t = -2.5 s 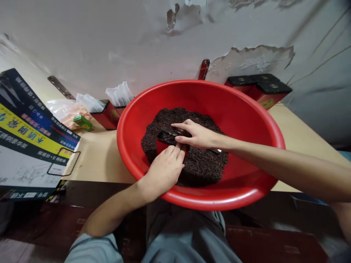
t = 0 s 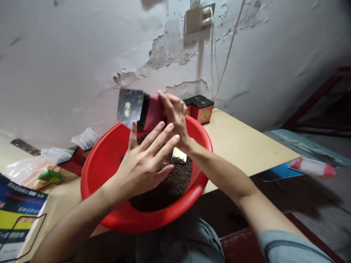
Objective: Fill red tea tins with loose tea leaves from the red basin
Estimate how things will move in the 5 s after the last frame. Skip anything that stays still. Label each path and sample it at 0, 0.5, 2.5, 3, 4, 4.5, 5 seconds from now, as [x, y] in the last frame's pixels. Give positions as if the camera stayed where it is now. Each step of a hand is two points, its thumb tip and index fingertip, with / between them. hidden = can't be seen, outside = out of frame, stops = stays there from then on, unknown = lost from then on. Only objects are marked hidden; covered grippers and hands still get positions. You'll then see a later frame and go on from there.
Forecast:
red tea tin with black lid: [144, 111] [209, 112] hidden [204, 113] stops
red tea tin with plastic liner: [90, 148] [90, 148] [91, 148] [119, 130] [140, 156] stops
left hand: [169, 164]/[180, 137] [146, 166]/[147, 156] [84, 149]/[84, 147] [115, 145]/[117, 141] [128, 136]/[127, 136] [125, 147]/[130, 138] [128, 158]/[136, 145]
right hand: [154, 125]/[154, 93] [207, 112]/[218, 105] [89, 141]/[91, 143] [131, 141]/[131, 142] [141, 128]/[147, 133] [155, 150]/[147, 144] [152, 155]/[142, 147]

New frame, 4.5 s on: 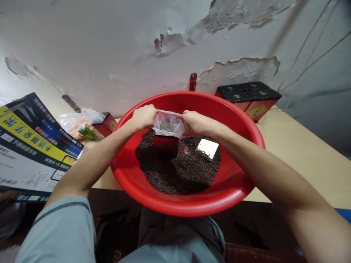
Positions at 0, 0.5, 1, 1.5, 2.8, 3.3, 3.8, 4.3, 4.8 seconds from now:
red tea tin with plastic liner: [167, 137] [167, 136] [169, 138] [170, 138] [166, 144] [157, 144] [149, 143] [140, 142] [141, 141]
left hand: [152, 123]/[159, 114] [152, 134]/[162, 123] [156, 142]/[163, 131] [156, 141]/[161, 141] [153, 153]/[160, 151] [143, 145]/[147, 139] unknown
right hand: [184, 134]/[176, 125] [178, 139]/[168, 127] [178, 148]/[169, 134] [183, 150]/[176, 143] [178, 140]/[171, 135] unknown

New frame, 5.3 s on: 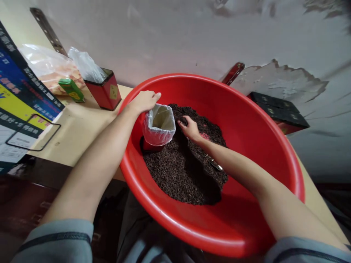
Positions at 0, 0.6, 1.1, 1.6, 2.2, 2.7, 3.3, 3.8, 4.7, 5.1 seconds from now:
left hand: [159, 93]/[155, 102] [157, 92]/[154, 102] [157, 94]/[154, 102] [154, 93]/[153, 100] [158, 97]/[154, 106] [159, 98]/[154, 109] [156, 97]/[153, 109] unknown
right hand: [178, 121]/[179, 117] [169, 83]/[166, 83] [167, 87]/[162, 99] [166, 123]/[168, 118] [181, 74]/[171, 82] [166, 80]/[167, 93] [170, 135]/[170, 133] [178, 72]/[171, 81] [169, 122]/[170, 115] [165, 129]/[166, 128]

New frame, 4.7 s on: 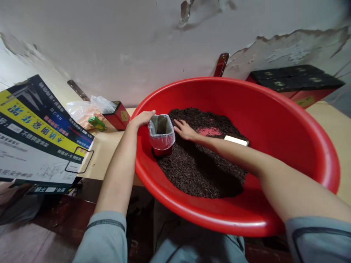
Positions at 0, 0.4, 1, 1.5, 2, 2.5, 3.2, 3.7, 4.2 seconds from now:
right hand: [174, 127]/[174, 121] [172, 134]/[173, 133] [161, 92]/[155, 102] [171, 129]/[172, 122] [173, 129]/[173, 129] [159, 95]/[157, 102] [186, 115]/[192, 110] [177, 126]/[176, 125] unknown

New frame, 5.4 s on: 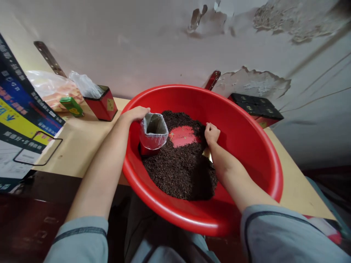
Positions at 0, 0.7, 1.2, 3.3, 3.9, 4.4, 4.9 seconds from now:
right hand: [209, 124]/[205, 123] [200, 119]/[196, 119] [167, 115]/[165, 120] [161, 115]/[156, 122] [170, 90]/[165, 96] [177, 107]/[176, 112] [201, 149]/[206, 150]

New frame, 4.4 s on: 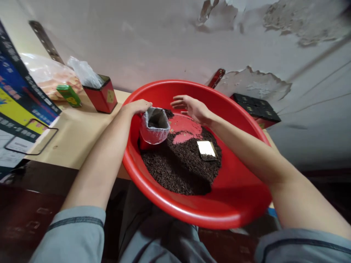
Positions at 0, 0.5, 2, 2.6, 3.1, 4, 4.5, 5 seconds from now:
right hand: [180, 102]/[178, 107] [199, 147]/[204, 148] [206, 135]/[204, 133] [172, 140]/[171, 138] [172, 96]/[168, 100] [166, 132]/[162, 132] [163, 125]/[163, 128] [160, 88]/[155, 97]

